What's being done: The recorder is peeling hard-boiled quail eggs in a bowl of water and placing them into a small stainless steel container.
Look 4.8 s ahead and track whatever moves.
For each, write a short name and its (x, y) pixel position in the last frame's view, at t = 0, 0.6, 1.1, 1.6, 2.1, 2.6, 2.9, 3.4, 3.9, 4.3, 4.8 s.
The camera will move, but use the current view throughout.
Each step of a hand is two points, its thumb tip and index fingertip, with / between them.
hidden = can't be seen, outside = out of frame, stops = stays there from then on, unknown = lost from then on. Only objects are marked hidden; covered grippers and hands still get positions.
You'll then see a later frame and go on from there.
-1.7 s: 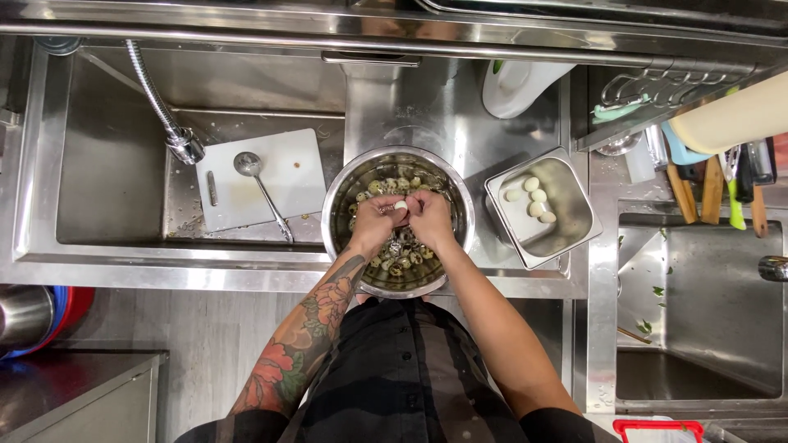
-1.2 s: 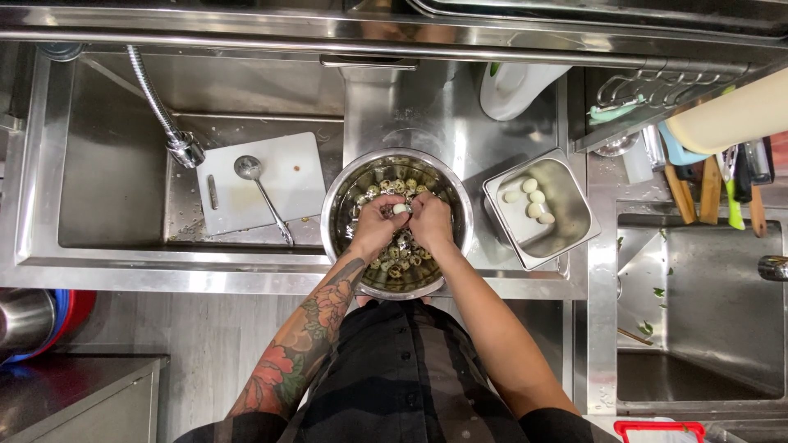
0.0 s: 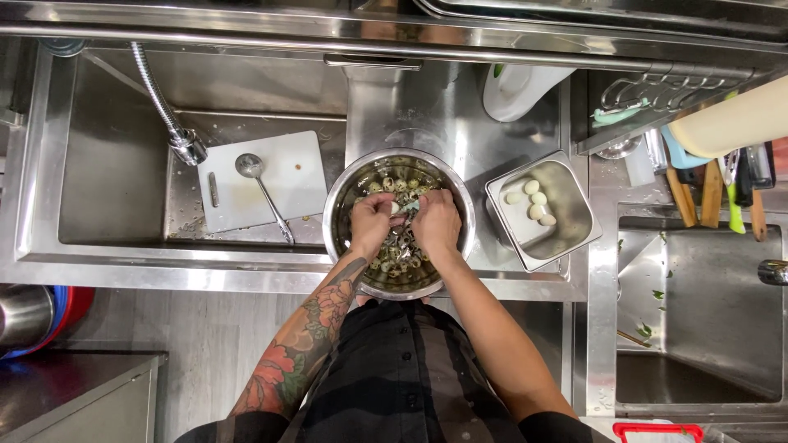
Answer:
quail egg: (393, 208) (411, 209) (521, 220) (525, 229) stops
quail egg: hidden hidden hidden (386, 209) (400, 210) (392, 218) (397, 208) stops
left hand: (389, 201)/(395, 198) (394, 193)/(395, 207) (379, 224)/(382, 206) (386, 209)/(381, 198) (399, 200)/(403, 203) (379, 213)/(379, 206) (395, 206)/(399, 199) (402, 204)/(403, 198) (401, 212)/(400, 200) stops
right hand: (423, 198)/(425, 199) (402, 215)/(408, 199) (512, 226)/(526, 212) (411, 225)/(397, 207) (402, 210)/(403, 203) (411, 234)/(396, 214) (401, 214)/(402, 201) (405, 204)/(400, 206) (411, 210)/(408, 207) (414, 211)/(409, 211) (419, 221)/(416, 219)

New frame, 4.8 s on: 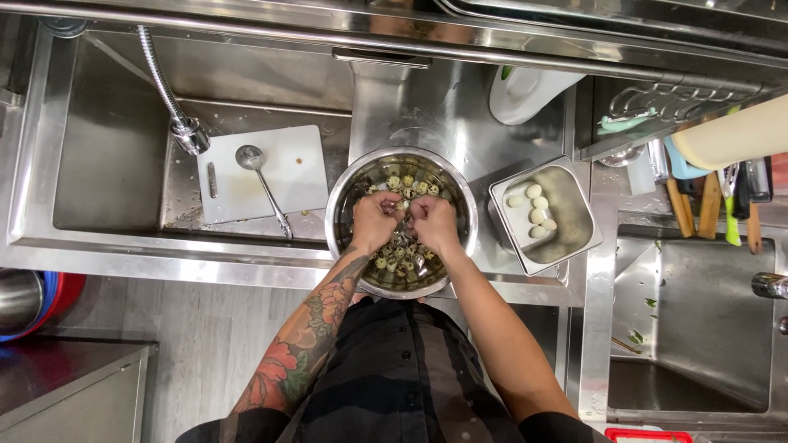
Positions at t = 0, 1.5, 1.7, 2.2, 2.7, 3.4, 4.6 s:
right hand: (421, 220)/(418, 218) (416, 205)/(417, 206) (417, 216)/(415, 213) (415, 207)/(419, 208) (413, 200)/(413, 201) (411, 200)/(410, 202) (407, 202)/(405, 200)

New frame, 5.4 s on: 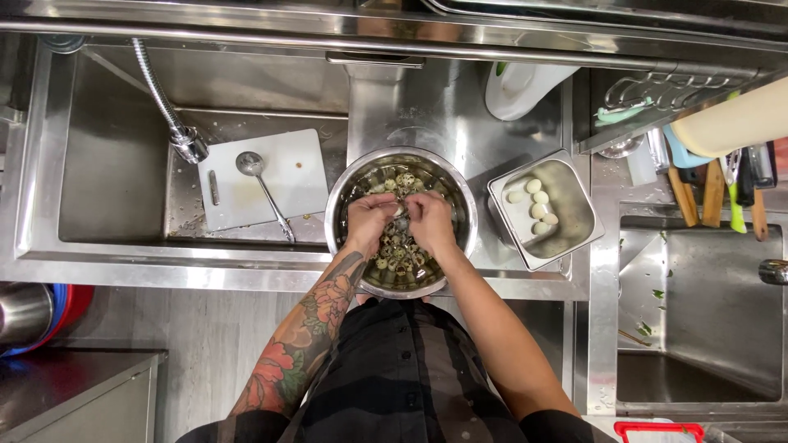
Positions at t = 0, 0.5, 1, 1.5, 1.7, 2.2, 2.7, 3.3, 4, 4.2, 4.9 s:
quail egg: (398, 210) (402, 209) (386, 200) (532, 206) (523, 211) (540, 230) stops
left hand: (396, 206)/(394, 196) (399, 200)/(402, 198) (386, 194)/(385, 188) (392, 208)/(401, 193) (396, 209)/(399, 194) (389, 197)/(397, 198) (395, 200)/(397, 194) (398, 208)/(394, 196) (396, 215)/(398, 199) (399, 216)/(398, 202) (393, 218)/(400, 197)
right hand: (411, 205)/(407, 198) (410, 199)/(410, 199) (420, 207)/(413, 189) (518, 210)/(534, 199) (509, 209)/(518, 196) (399, 211)/(396, 199) (401, 201)/(397, 201) (402, 208)/(402, 198) (408, 208)/(405, 203) (413, 212)/(410, 209) (407, 209)/(402, 206)

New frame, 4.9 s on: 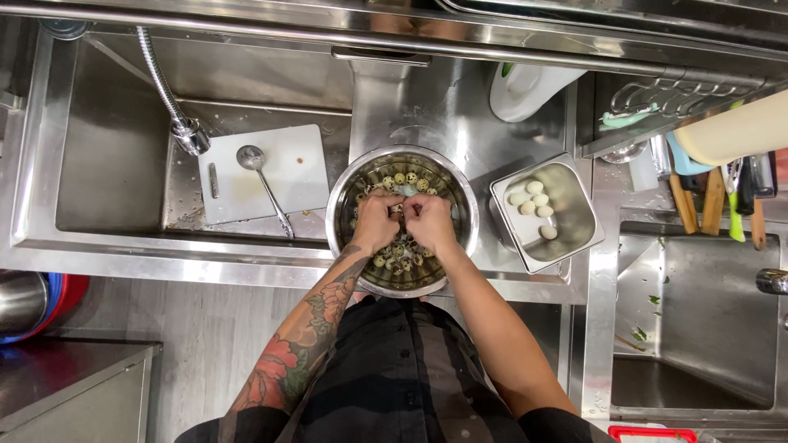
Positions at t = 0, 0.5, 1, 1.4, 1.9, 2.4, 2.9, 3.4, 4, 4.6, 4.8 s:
right hand: (409, 209)/(404, 205) (412, 206)/(409, 203) (409, 211)/(404, 210) (412, 212)/(407, 212) (424, 221)/(419, 218) (411, 204)/(409, 202) (417, 203)/(414, 202) (411, 204)/(412, 203) (417, 202)/(415, 205) (422, 205)/(419, 205) (417, 200)/(412, 194)

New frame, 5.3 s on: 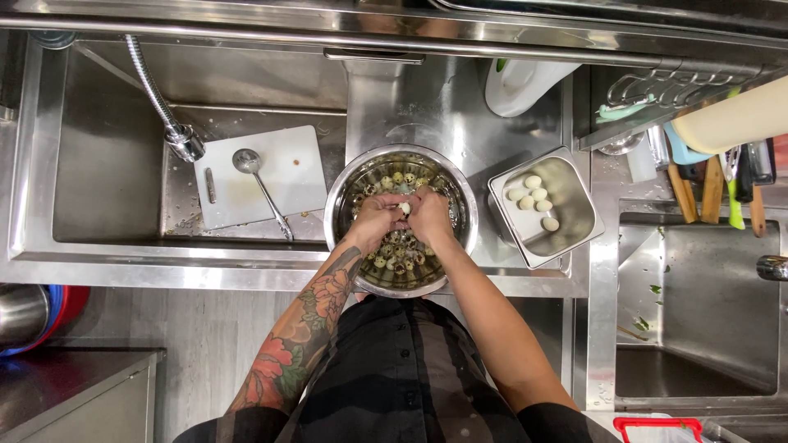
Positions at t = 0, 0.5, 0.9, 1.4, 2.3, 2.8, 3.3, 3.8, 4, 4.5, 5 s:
quail egg: (404, 207) (403, 204) (403, 198) (404, 198) (394, 194) (397, 199) (400, 200) (398, 196) (397, 198) (396, 199) (447, 200)
left hand: (402, 211)/(410, 200) (402, 207)/(405, 195) (403, 197)/(407, 192) (400, 198)/(408, 189) (390, 194)/(394, 182) (397, 196)/(395, 192) (395, 194)/(399, 191) (394, 195)/(398, 186) (397, 200)/(399, 188) (393, 197)/(397, 187) (396, 190)/(395, 179)
right hand: (414, 201)/(416, 201) (419, 213)/(425, 201) (415, 190)/(415, 190) (420, 192)/(420, 195) (439, 188)/(439, 187) (404, 206)/(403, 184) (405, 203)/(402, 188) (405, 200)/(405, 189) (404, 200)/(406, 192) (414, 196)/(415, 194) (440, 206)/(449, 193)

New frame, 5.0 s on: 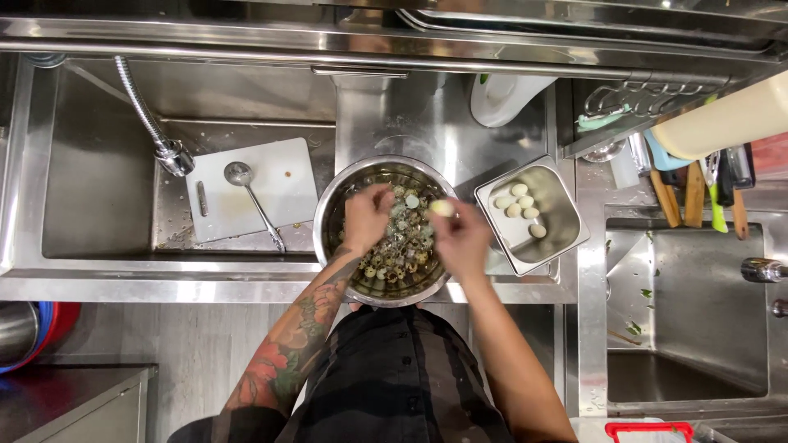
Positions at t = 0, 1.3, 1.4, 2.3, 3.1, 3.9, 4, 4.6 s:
quail egg: hidden (395, 203) (397, 205) (422, 209) (417, 208) (410, 215) stops
left hand: (391, 198)/(390, 187) (391, 194)/(400, 195) (394, 197)/(400, 196) (419, 211)/(422, 197) (420, 216)/(415, 200) (410, 221)/(407, 208) stops
right hand: (435, 214)/(443, 201) (396, 206)/(391, 205) (395, 205)/(390, 200) (424, 207)/(417, 216) (428, 200)/(416, 216) (419, 215)/(417, 214) stops

